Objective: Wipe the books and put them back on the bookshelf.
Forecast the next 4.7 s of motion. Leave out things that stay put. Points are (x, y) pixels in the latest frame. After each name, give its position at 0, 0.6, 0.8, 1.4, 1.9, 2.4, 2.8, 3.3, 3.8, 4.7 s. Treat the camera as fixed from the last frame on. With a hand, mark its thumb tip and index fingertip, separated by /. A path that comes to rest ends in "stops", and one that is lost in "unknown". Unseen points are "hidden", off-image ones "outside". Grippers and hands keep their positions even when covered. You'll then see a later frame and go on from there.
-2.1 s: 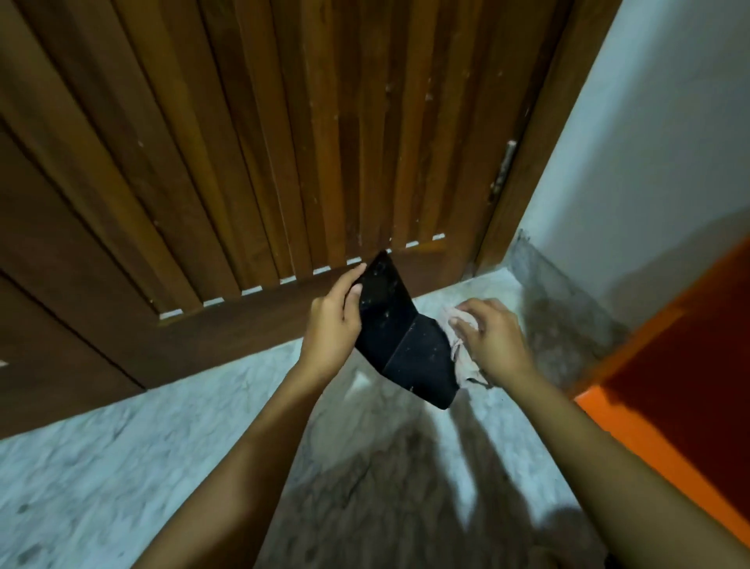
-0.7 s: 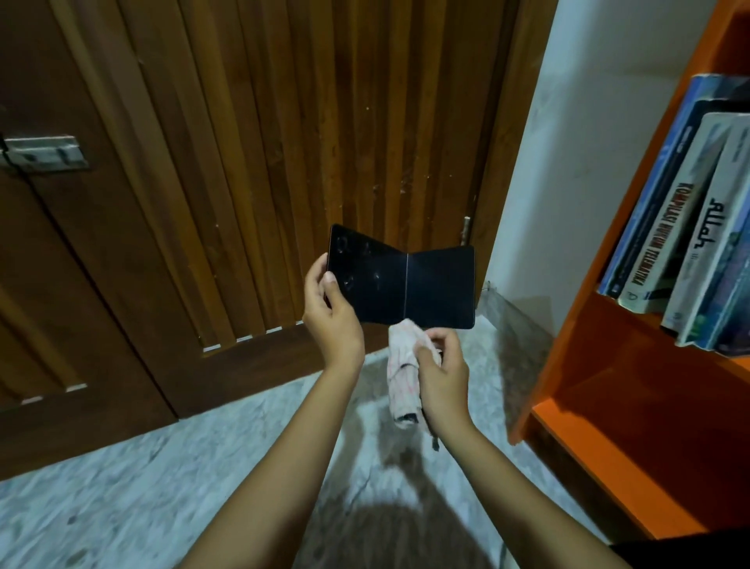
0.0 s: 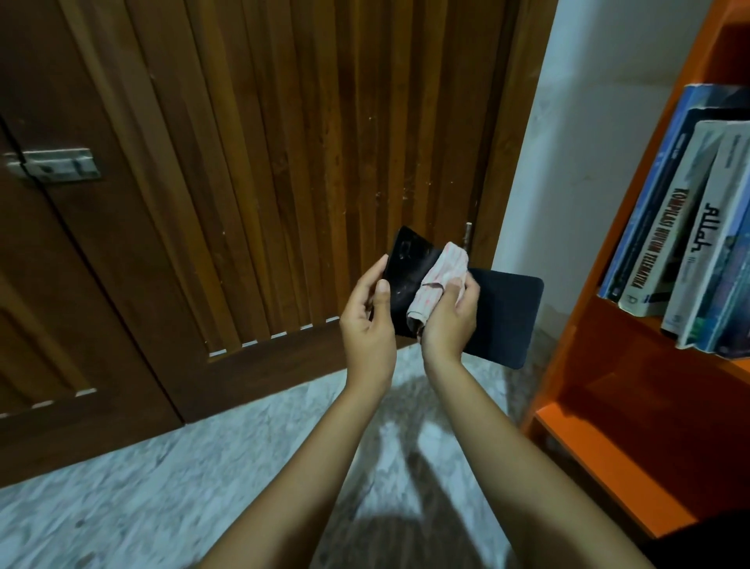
black L-shaped metal bookend: (469, 299) (467, 316) (463, 314) (438, 308) (406, 321) (438, 328) (454, 364) (414, 312) (422, 322) (412, 332)
white and red checked rag: (436, 284) (411, 263) (395, 267) (384, 315) (377, 370) (384, 344) (391, 350) (430, 329) (469, 331) (438, 297)
left hand: (383, 280)/(385, 255) (388, 268)/(390, 243) (381, 266)/(383, 239) (361, 284)/(368, 261) (332, 292)/(339, 273) (363, 302)/(368, 280) (380, 292)/(400, 281) (402, 295)/(416, 279) (386, 319)/(384, 280) (398, 325)/(407, 290)
right hand: (458, 279)/(461, 266) (409, 257)/(427, 224) (399, 263)/(408, 225) (387, 321)/(379, 287) (397, 381)/(366, 364) (373, 353)/(377, 310) (387, 333)/(402, 294) (434, 306)/(441, 277) (476, 300)/(475, 275) (441, 286)/(439, 251)

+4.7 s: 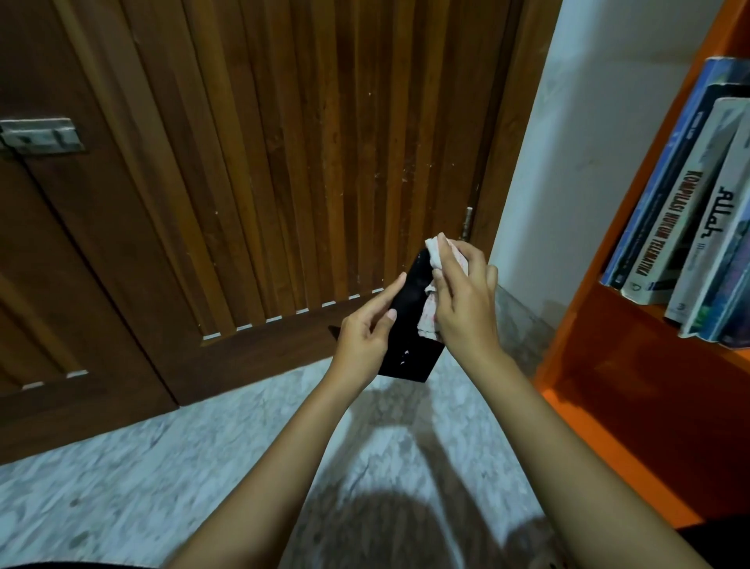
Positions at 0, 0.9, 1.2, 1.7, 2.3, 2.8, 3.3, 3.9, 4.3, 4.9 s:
black L-shaped metal bookend: (409, 317) (414, 298) (418, 294) (394, 274) (399, 269) (392, 274) (390, 314) (401, 355) (391, 362) (411, 330)
white and red checked rag: (437, 282) (452, 281) (444, 306) (428, 300) (393, 332) (427, 353) (437, 347) (425, 350) (407, 359) (448, 317)
left hand: (395, 309)/(405, 274) (388, 295)/(388, 258) (395, 294)/(391, 259) (366, 278)/(358, 245) (373, 274)/(362, 243) (363, 274)/(351, 245) (373, 281)/(360, 263) (390, 307)/(409, 298) (383, 317)/(405, 308) (375, 293)/(398, 285)
right hand: (440, 270)/(439, 234) (456, 273)/(453, 239) (456, 289)/(468, 258) (433, 318)/(418, 280) (398, 343)/(382, 305) (426, 337)/(432, 305) (430, 321)/(433, 299) (431, 319)/(426, 304) (405, 331)/(398, 311) (448, 296)/(444, 278)

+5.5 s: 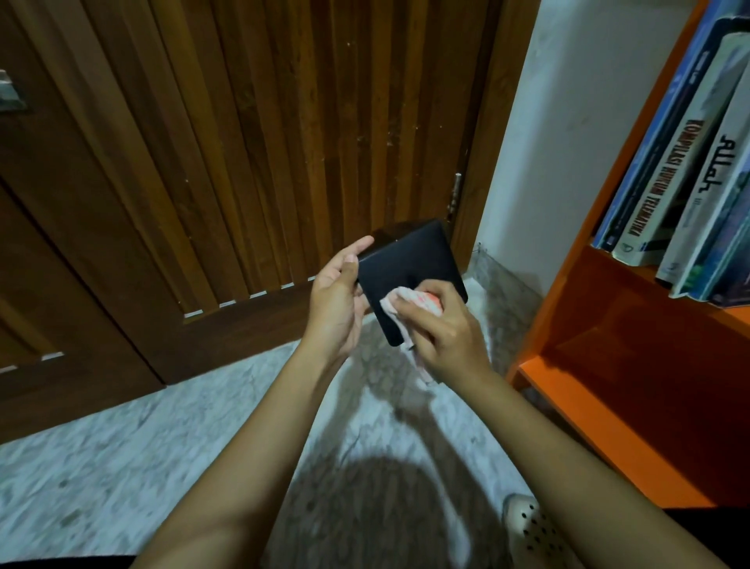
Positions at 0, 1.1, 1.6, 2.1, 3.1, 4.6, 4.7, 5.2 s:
black L-shaped metal bookend: (408, 270) (407, 285) (388, 301) (373, 351) (581, 275) outside outside outside
white and red checked rag: (407, 312) (392, 339) (413, 347) (420, 457) (428, 479) stops
bunch of paperback books: (688, 167) (688, 167) (688, 167) (688, 167) (688, 167) (714, 175) (707, 175) (704, 172)
left hand: (352, 254)/(374, 240) (356, 272)/(376, 259) (347, 278)/(363, 267) (343, 334)/(355, 327) (540, 325)/(570, 299) outside/(683, 107) outside/(682, 111) outside/(714, 73)
right hand: (408, 314)/(395, 296) (386, 343)/(377, 322) (412, 354)/(404, 342) (427, 434)/(423, 423) (602, 255)/(593, 236) outside outside outside

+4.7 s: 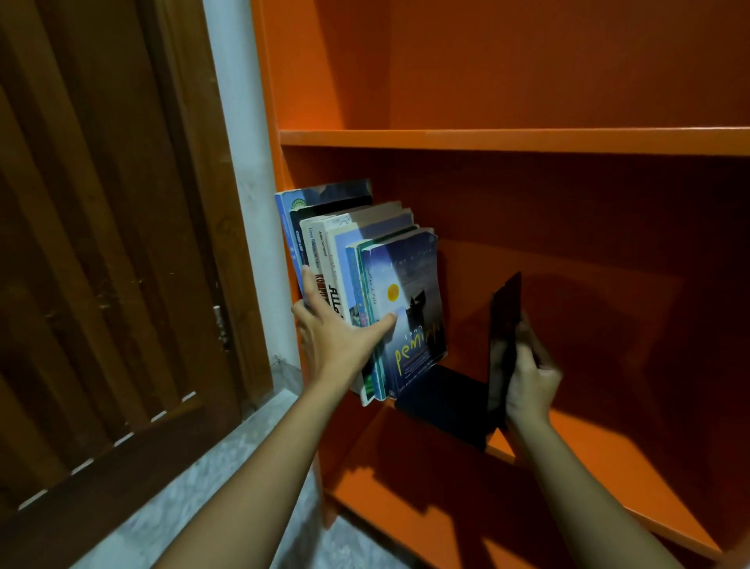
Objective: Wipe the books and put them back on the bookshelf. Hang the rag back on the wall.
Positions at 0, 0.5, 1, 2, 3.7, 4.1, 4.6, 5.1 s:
black L-shaped metal bookend: (493, 373) (476, 378) (402, 331) (390, 321) (391, 319) (391, 319) hidden hidden
white and red checked rag: outside outside outside outside outside outside outside (135, 535)
bunch of paperback books: (368, 291) (371, 285) (347, 286) (360, 268) (371, 270) stops
left hand: (397, 317)/(305, 266) (398, 296)/(314, 238) (373, 315)/(295, 247) (353, 305)/(292, 277) (344, 351)/(326, 315) outside/(231, 553) outside (104, 539)/(114, 517)
right hand: (513, 332)/(506, 324) (490, 333)/(484, 329) (421, 298)/(427, 288) (408, 304)/(408, 302) (385, 376)/(388, 366) (310, 559)/(312, 548) outside (136, 515)/(142, 486)

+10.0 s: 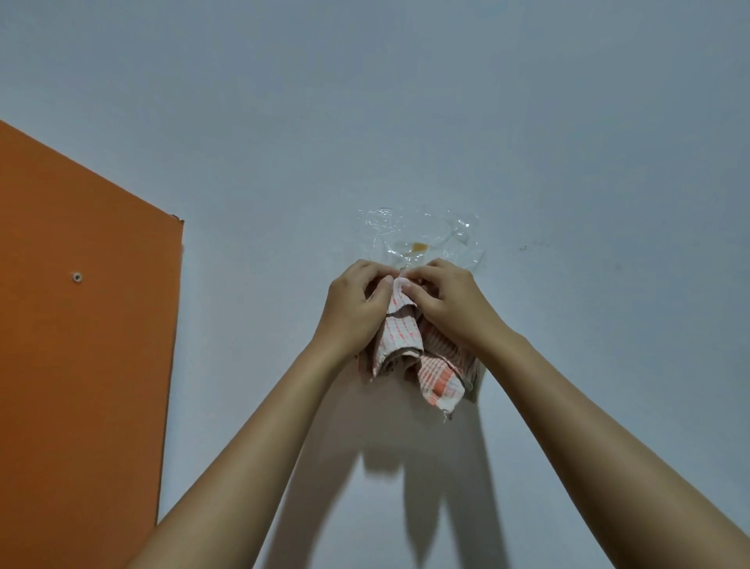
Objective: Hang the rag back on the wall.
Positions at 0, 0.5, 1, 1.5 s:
left hand: (388, 275)/(399, 272) (391, 289)/(402, 281) (396, 290)/(410, 280) (400, 319)/(400, 285)
right hand: (401, 281)/(394, 277) (409, 284)/(400, 278) (417, 298)/(408, 282) (417, 305)/(410, 284)

